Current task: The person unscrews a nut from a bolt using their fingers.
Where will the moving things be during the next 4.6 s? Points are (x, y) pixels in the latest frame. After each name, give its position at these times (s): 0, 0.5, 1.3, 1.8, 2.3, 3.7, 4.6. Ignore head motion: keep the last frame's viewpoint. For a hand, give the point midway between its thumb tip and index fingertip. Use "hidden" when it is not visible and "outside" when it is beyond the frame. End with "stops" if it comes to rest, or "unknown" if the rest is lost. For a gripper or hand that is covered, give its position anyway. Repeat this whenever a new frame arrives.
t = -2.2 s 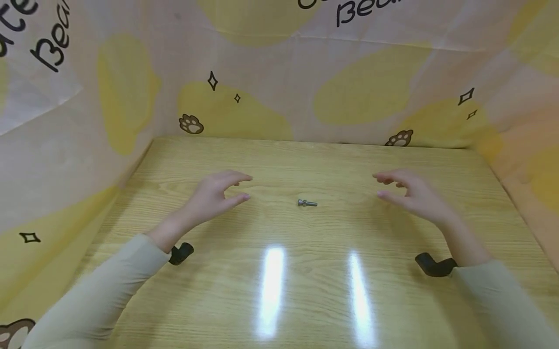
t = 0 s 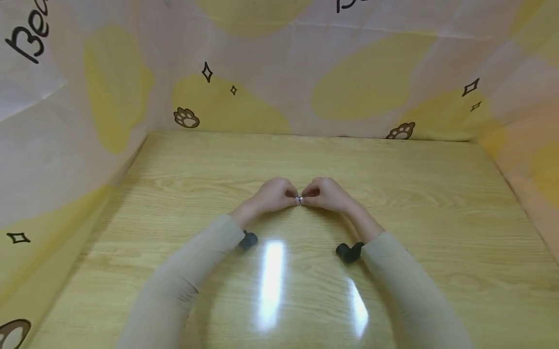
right hand: (298, 200) (302, 198) (305, 187) (304, 190) (303, 188) stops

